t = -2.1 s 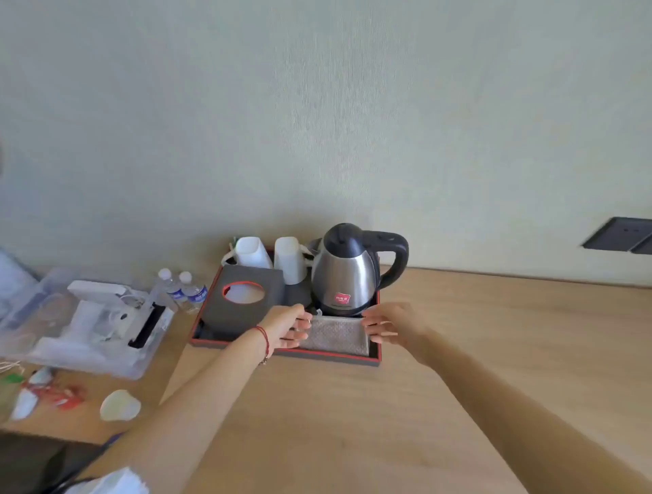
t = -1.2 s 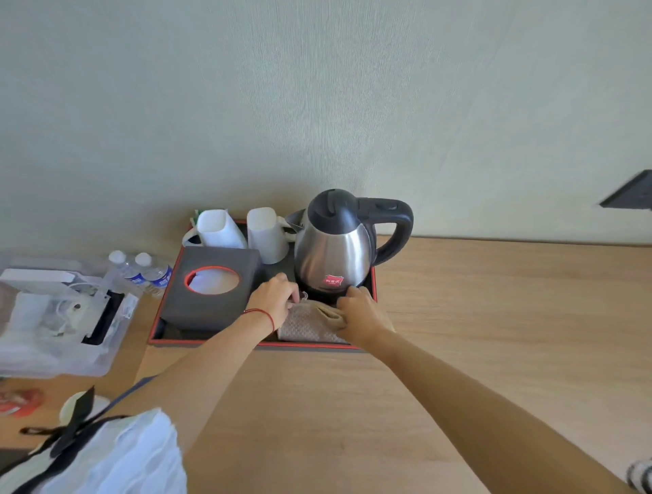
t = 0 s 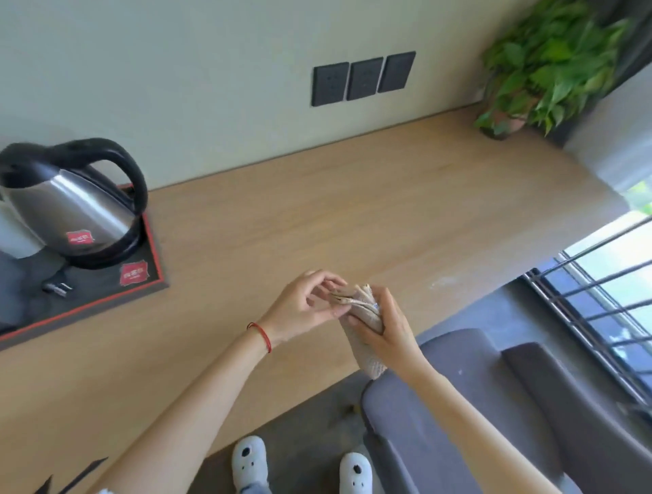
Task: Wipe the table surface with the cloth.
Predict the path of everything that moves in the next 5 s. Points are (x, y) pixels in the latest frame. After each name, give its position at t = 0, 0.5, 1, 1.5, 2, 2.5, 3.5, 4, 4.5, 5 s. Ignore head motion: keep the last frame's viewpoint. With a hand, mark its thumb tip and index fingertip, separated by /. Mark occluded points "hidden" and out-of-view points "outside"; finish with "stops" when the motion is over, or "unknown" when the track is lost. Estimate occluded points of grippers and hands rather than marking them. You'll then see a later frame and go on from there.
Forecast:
folded beige cloth: (363, 328) (402, 313) (411, 296) (458, 261) (448, 259) (409, 286) (398, 279) (407, 267) (430, 261) (443, 261)
left hand: (349, 305)/(347, 292) (379, 323)/(375, 318) (378, 320)/(378, 306) (379, 317)/(380, 298) (381, 316)/(381, 298) (376, 322)/(380, 301) (377, 320)/(377, 309) stops
right hand: (347, 316)/(357, 294) (416, 316)/(411, 289) (432, 315)/(417, 302) (450, 275)/(443, 255) (453, 276)/(443, 255) (421, 305)/(411, 292) (400, 303)/(390, 291) (407, 288)/(396, 276) (431, 277)/(421, 268) (439, 279)/(430, 267)

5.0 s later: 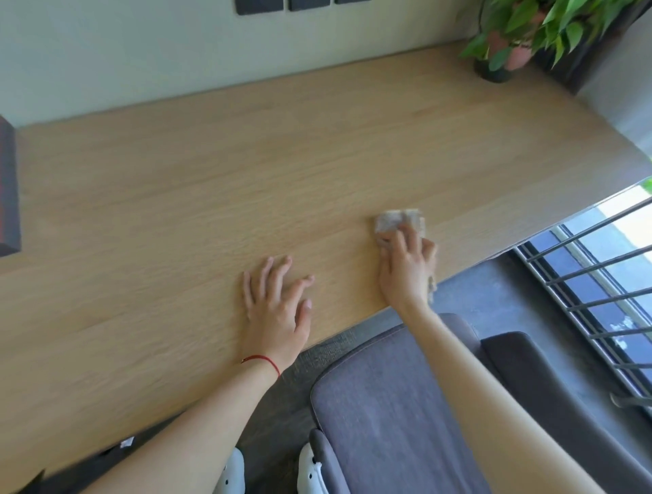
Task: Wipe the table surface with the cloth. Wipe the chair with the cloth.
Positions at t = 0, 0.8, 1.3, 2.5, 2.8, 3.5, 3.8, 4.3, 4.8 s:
folded beige cloth: (400, 228) (441, 417) (424, 483) (453, 371) (437, 384) (428, 402) (421, 405) (434, 389) (460, 457)
left hand: (304, 301)/(308, 286) (327, 451)/(334, 439) (343, 455)/(344, 436) (341, 463)/(349, 454) (340, 462)/(349, 456) (340, 464)/(348, 458) (339, 464)/(346, 455) (337, 459)/(344, 450) outside/(366, 475)
right hand: (393, 251)/(383, 235) (457, 401)/(447, 368) (420, 467)/(424, 446) (455, 383)/(448, 363) (447, 378)/(441, 363) (431, 389)/(425, 379) (421, 390)/(423, 379) (439, 388)/(438, 376) (463, 440)/(455, 414)

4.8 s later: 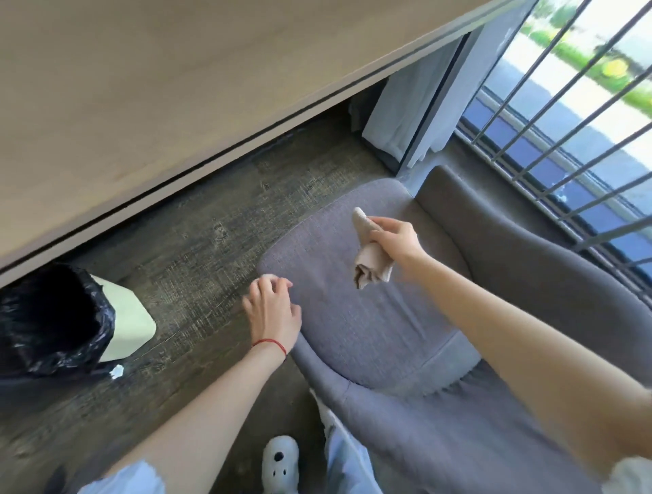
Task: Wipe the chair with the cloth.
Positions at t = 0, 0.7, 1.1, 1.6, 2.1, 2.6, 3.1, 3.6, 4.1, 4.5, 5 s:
folded beige cloth: (370, 251) outside outside outside outside outside outside outside outside outside hidden
left hand: (291, 304)/(291, 286) outside/(607, 476) outside/(621, 465) outside/(631, 464) outside/(635, 464) outside/(641, 466) outside/(629, 457) outside/(636, 463) outside/(625, 459) outside unknown
right hand: (368, 232)/(362, 218) outside outside outside outside/(637, 485) outside/(616, 490) outside outside outside outside unknown

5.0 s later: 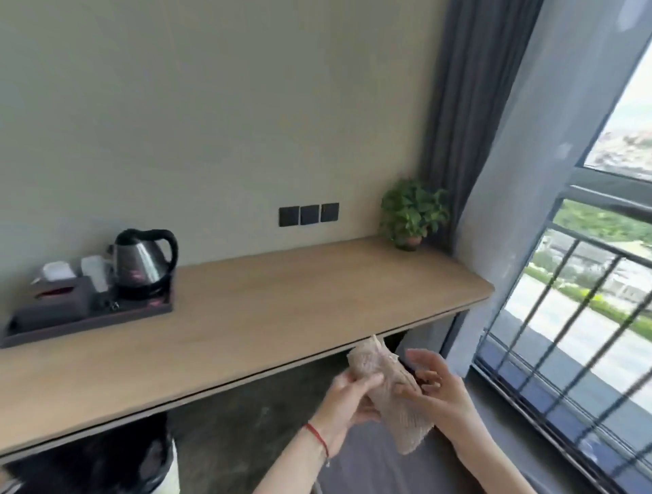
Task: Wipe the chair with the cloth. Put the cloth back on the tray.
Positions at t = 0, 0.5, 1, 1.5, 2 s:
folded beige cloth: (390, 394) (241, 305) (166, 281) (137, 283) (137, 292)
left hand: (382, 381)/(387, 374) (227, 303)/(227, 288) (146, 272)/(153, 279) (119, 280)/(121, 278) (108, 296)/(114, 287)
right hand: (391, 394)/(401, 360) (248, 311)/(243, 291) (189, 285)/(186, 276) (152, 284)/(151, 279) (162, 289)/(156, 284)

